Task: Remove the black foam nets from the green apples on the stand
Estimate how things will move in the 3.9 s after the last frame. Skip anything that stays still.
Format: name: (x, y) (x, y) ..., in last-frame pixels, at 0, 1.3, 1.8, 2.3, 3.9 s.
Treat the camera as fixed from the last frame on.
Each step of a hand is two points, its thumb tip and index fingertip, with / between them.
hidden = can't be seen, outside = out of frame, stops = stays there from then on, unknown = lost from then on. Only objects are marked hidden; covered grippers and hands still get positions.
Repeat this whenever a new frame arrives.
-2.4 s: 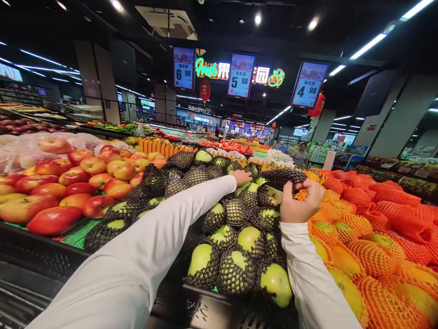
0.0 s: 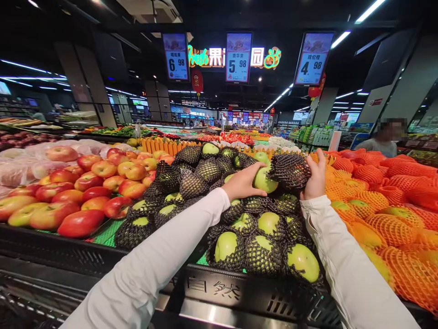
black foam net: (290, 171) (283, 174) (268, 176) (267, 181) (267, 192)
green apple: (266, 179) (264, 175) (264, 178) (265, 183) (263, 192)
left hand: (267, 196)/(269, 167) (261, 187)/(268, 164) (259, 165)/(256, 167) (253, 172)/(250, 173) (261, 172)/(267, 181)
right hand: (303, 158)/(309, 150) (291, 172)/(290, 158) (277, 173)/(275, 166) (281, 173)/(279, 174) (272, 169)/(271, 170)

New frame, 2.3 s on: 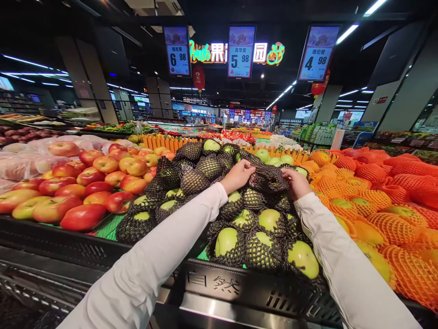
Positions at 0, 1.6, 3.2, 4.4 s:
black foam net: (268, 178) (268, 188) (268, 174) (272, 188)
green apple: (267, 180) (264, 189) (259, 172) (270, 188)
left hand: (255, 168)/(252, 169) (263, 168)/(269, 178) (262, 191)/(258, 146) (260, 206)/(276, 173)
right hand: (283, 170)/(280, 171) (274, 165)/(273, 166) (272, 177)/(267, 177) (279, 163)/(285, 164)

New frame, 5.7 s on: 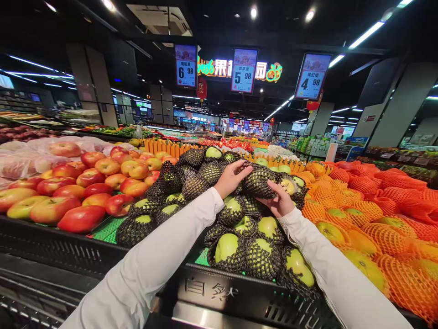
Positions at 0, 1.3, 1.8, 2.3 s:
black foam net: (260, 182) (265, 184) (243, 160) (230, 148)
green apple: (260, 182) (267, 183) (243, 160) (230, 148)
left hand: (254, 168)/(253, 169) (267, 207)/(270, 163) (255, 167)/(243, 154) (244, 143)/(225, 142)
right hand: (267, 182)/(267, 180) (276, 178)/(266, 174) (256, 193)/(253, 182) (244, 209)/(246, 190)

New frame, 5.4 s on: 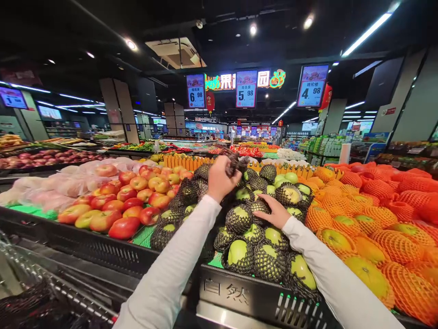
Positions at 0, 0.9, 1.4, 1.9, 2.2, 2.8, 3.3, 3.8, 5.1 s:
black foam net: (229, 163) (241, 183) (240, 183) (239, 182) (241, 183) (240, 174) (234, 167) (237, 168) (249, 171)
green apple: hidden hidden hidden (261, 177) (281, 168) (270, 188) (264, 195) stops
left hand: (233, 176)/(231, 172) (246, 201)/(244, 190) (246, 201)/(244, 190) (244, 203)/(241, 191) (246, 195)/(245, 185) (240, 186)/(241, 167) (235, 177)/(234, 163) (231, 181)/(238, 166) (252, 177)/(247, 165)

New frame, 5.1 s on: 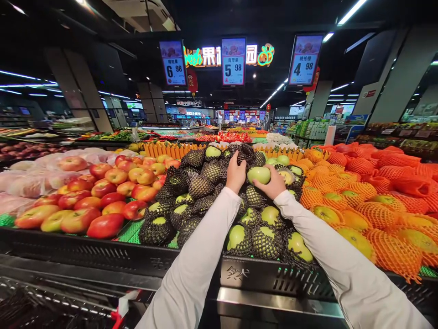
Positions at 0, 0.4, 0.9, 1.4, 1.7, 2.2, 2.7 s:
black foam net: (242, 154) (247, 151) (240, 156) (258, 167) (259, 162) (264, 178) (271, 171)
left hand: (246, 160)/(240, 147) (246, 164)/(238, 152) (246, 161)/(247, 161) (247, 159)/(244, 158) (247, 156)/(246, 155) (262, 169)/(259, 164) (258, 156)/(253, 164)

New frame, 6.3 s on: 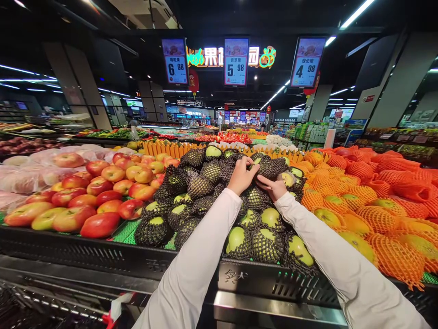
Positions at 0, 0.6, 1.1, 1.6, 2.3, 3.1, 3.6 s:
black foam net: (270, 169) (263, 170) (257, 171) stops
green apple: (268, 171) (262, 171) (258, 172) (255, 175) (255, 175) (256, 175) (260, 173)
left hand: (260, 167)/(255, 166) (253, 156)/(247, 161) (245, 158)/(242, 156) (244, 157)/(241, 156) (244, 157)/(241, 156) (246, 158)/(242, 158) (249, 160)/(245, 164)
right hand: (258, 177)/(262, 167) (288, 165)/(266, 162) (257, 181)/(264, 165) (250, 188)/(264, 159) (251, 187)/(264, 160) (252, 187)/(265, 158) (260, 178)/(266, 164)

